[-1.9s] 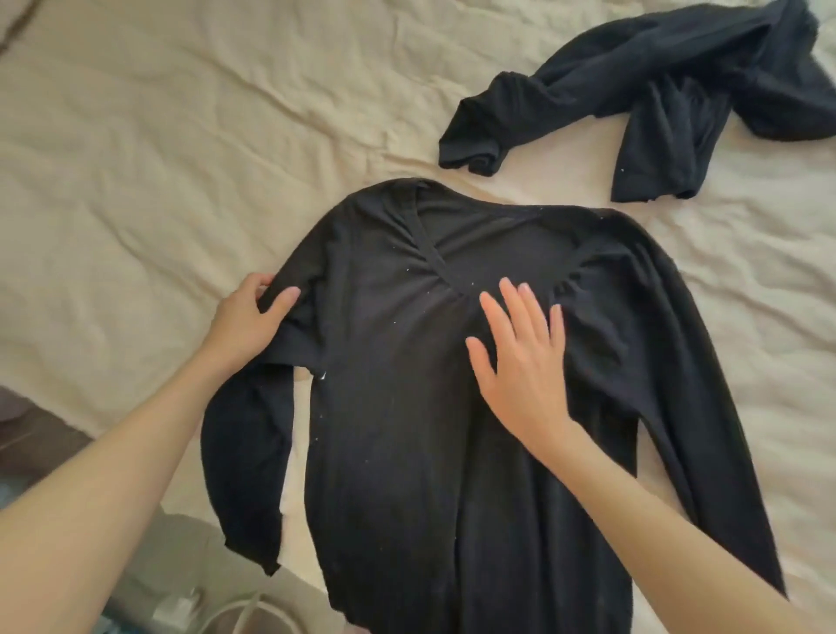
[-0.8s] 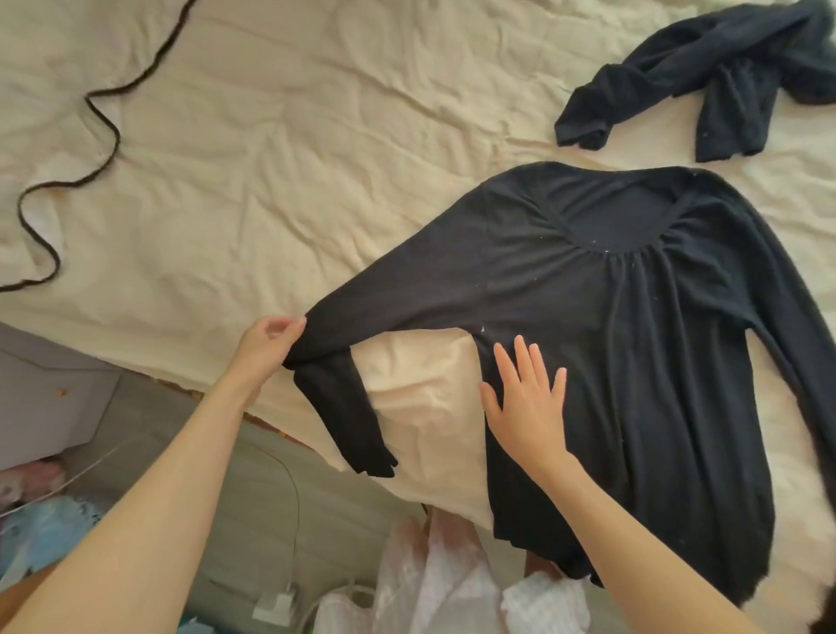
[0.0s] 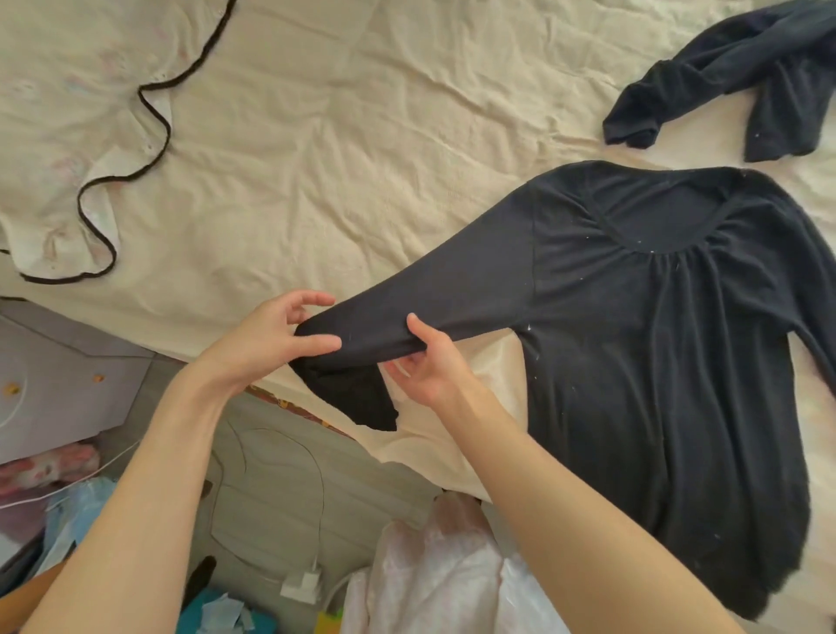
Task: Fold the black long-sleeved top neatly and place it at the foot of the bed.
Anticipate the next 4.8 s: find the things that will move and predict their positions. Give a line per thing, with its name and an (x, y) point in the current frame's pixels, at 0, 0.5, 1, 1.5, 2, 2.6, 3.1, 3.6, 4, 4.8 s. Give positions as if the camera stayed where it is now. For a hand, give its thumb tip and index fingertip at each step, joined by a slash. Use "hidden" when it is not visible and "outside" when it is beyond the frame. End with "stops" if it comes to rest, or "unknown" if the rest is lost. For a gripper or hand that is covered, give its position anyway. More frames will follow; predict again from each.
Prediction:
black long-sleeved top: (657, 366) (658, 364) (680, 387) (727, 400) (667, 375) (674, 380) (614, 352) (652, 370) (688, 425) (661, 429)
left hand: (343, 339)/(343, 302) (285, 367)/(283, 378) (360, 377)/(361, 370) (806, 445)/(821, 415) (681, 462)/(645, 414) (617, 496)/(625, 475) (545, 473)/(523, 453) (522, 486)/(511, 472) (468, 548)/(462, 530) outside
right hand: (399, 316)/(397, 324) (446, 292)/(449, 307) (472, 388)/(451, 394) outside/(809, 440) (752, 412)/(745, 395) (782, 448)/(771, 435) (805, 521)/(802, 523) (787, 554)/(771, 553) outside outside

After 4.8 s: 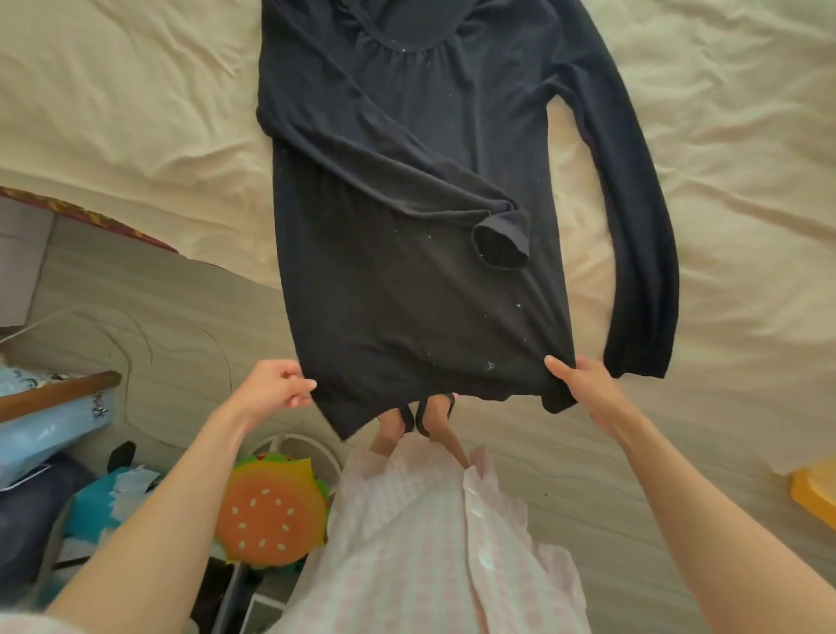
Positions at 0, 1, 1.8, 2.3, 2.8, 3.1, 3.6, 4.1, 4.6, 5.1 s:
black long-sleeved top: (418, 177) (418, 151) (408, 132) (397, 122) (393, 120) (392, 111) (413, 134) (433, 130) (444, 133) (438, 142)
left hand: (314, 382)/(308, 386) (380, 201)/(370, 200) (306, 152)/(302, 157) (278, 102)/(286, 105) (255, 109)/(251, 113) (242, 111)/(221, 104) (451, 200)/(456, 169) (573, 233)/(573, 227) (585, 191)/(586, 208) (554, 160)/(538, 184)
right hand: (544, 355)/(543, 365) (514, 233)/(532, 234) (492, 114)/(476, 130) (269, 2)/(297, 15) outside outside (561, 177)/(564, 153) (654, 256)/(651, 255) (641, 233)/(627, 241) (556, 175)/(548, 187)

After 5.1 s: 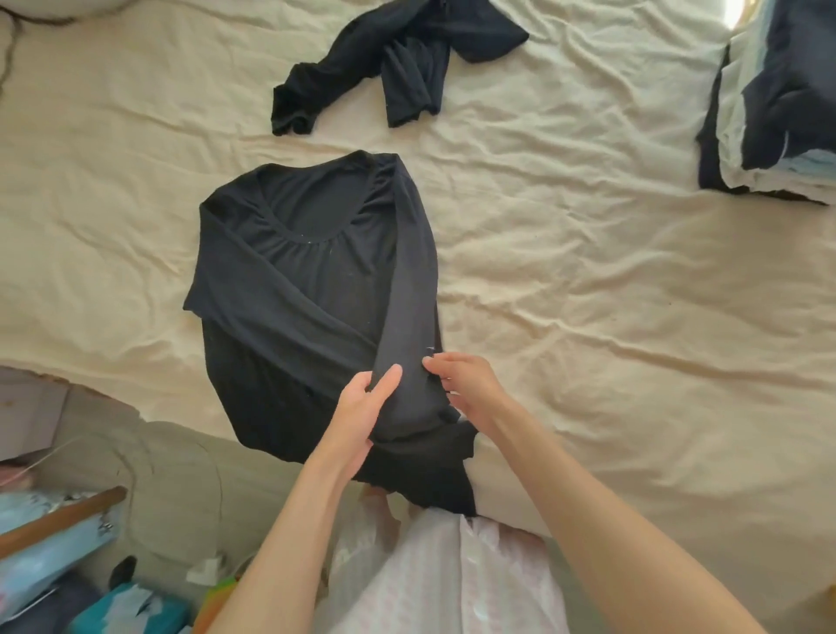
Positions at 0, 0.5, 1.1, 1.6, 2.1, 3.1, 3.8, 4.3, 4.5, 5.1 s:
black long-sleeved top: (327, 329) (317, 326) (320, 319) (322, 313) (327, 311) (333, 311) (321, 318) (316, 333) (313, 335) (327, 323)
left hand: (401, 362)/(400, 373) (320, 349)/(329, 350) (369, 285)/(375, 284) (365, 240)/(370, 242) (367, 186)/(374, 204) (340, 311)/(335, 306) (375, 412)/(381, 395) (361, 452)/(363, 437) (313, 448)/(305, 432) (225, 426)/(236, 431)
right hand: (418, 361)/(421, 364) (342, 386)/(343, 360) (429, 291)/(432, 310) (391, 289)/(393, 295) (396, 259)/(379, 270) (387, 345)/(396, 344) (433, 427)/(443, 412) (365, 491)/(356, 486) (385, 456)/(371, 460) (354, 348)/(353, 355)

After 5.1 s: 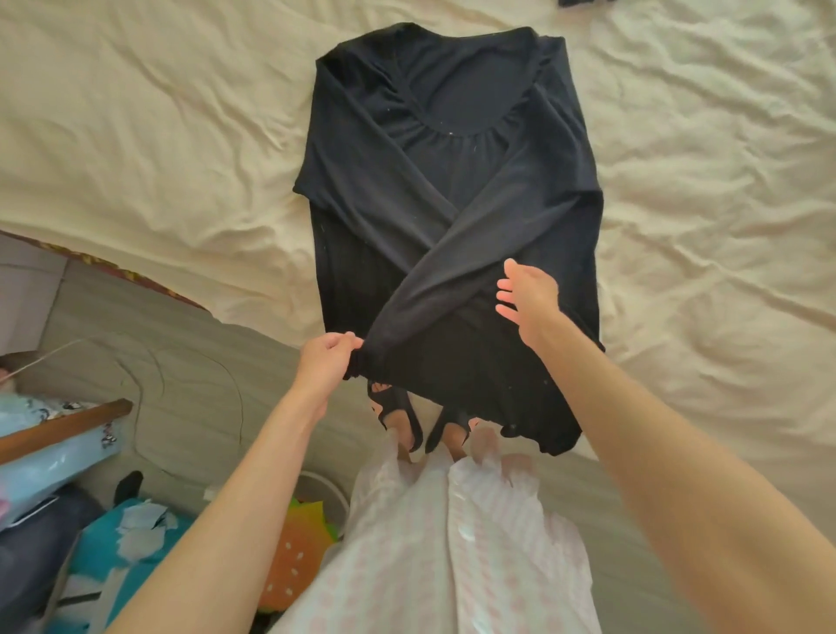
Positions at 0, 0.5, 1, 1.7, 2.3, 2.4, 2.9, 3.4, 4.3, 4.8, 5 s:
black long-sleeved top: (455, 235) (456, 227) (472, 210) (470, 210) (467, 209) (464, 214) (457, 219) (449, 231) (464, 218) (481, 209) (481, 208)
left hand: (351, 334)/(361, 341) (430, 208)/(444, 202) (486, 230)/(475, 229) (469, 189)/(459, 193) (446, 220)/(436, 220) (450, 241)/(435, 224) (433, 265)/(431, 262) (360, 304)/(364, 315) (498, 128)/(489, 108) (582, 48)/(573, 51) (571, 68)/(575, 48)
right hand: (507, 263)/(505, 271) (584, 186)/(571, 206) (572, 198)/(566, 213) (542, 237)/(525, 238) (498, 245)/(498, 247) (514, 242)/(511, 244) (453, 287)/(453, 288) (434, 344)/(434, 365) (561, 197)/(554, 209) (598, 190)/(587, 177) (607, 179)/(586, 176)

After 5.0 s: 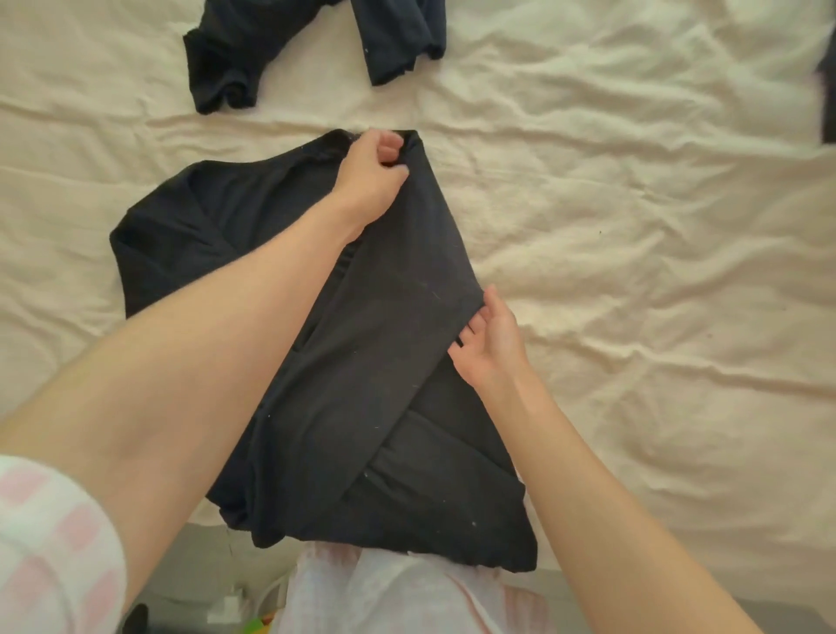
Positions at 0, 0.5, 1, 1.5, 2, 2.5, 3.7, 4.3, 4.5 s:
black long-sleeved top: (337, 359) (318, 374) (328, 369) (322, 380) (330, 367) (330, 363) (323, 454) (267, 467) (277, 374)
left hand: (401, 166)/(402, 138) (230, 413)/(234, 405) (257, 497)/(253, 484) (205, 510)/(212, 532) (208, 516)/(215, 497) (255, 531)/(270, 503) outside outside outside
right hand: (479, 285)/(455, 284) (399, 418)/(414, 384) (314, 539)/(318, 497) (287, 519)/(292, 509) (397, 533)/(406, 517) (491, 512)/(513, 506) outside (582, 561)/(572, 573) (511, 274)/(495, 274)

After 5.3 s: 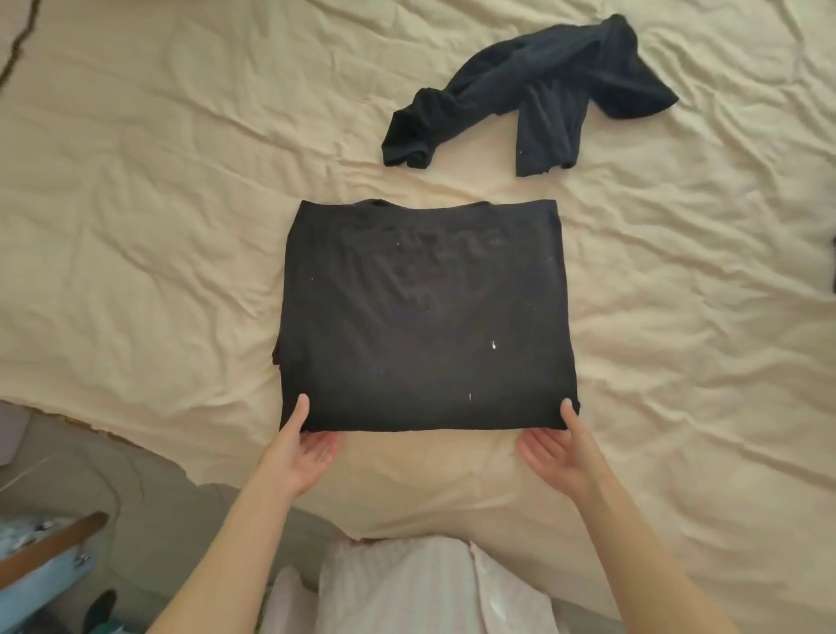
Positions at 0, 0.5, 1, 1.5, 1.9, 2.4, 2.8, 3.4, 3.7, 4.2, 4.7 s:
black long-sleeved top: (427, 318) (439, 360) (529, 346) (524, 350) (518, 355) (548, 451) (518, 375) (512, 373) (532, 396) outside outside
left hand: (313, 394)/(326, 418) (302, 431)/(298, 425) (563, 444)/(565, 409) (454, 465)/(468, 439) (464, 432)/(438, 409) (495, 515)/(501, 516) (485, 351)/(461, 319) (455, 364)/(430, 344) (481, 397)/(469, 377) outside/(697, 588) outside
right hand: (555, 400)/(531, 419) (581, 462)/(572, 455) (630, 417)/(590, 415) (592, 439)/(588, 442) (569, 429)/(574, 432) (615, 514)/(619, 524) (585, 357)/(586, 328) (567, 372)/(577, 365) (599, 404)/(599, 385) outside outside

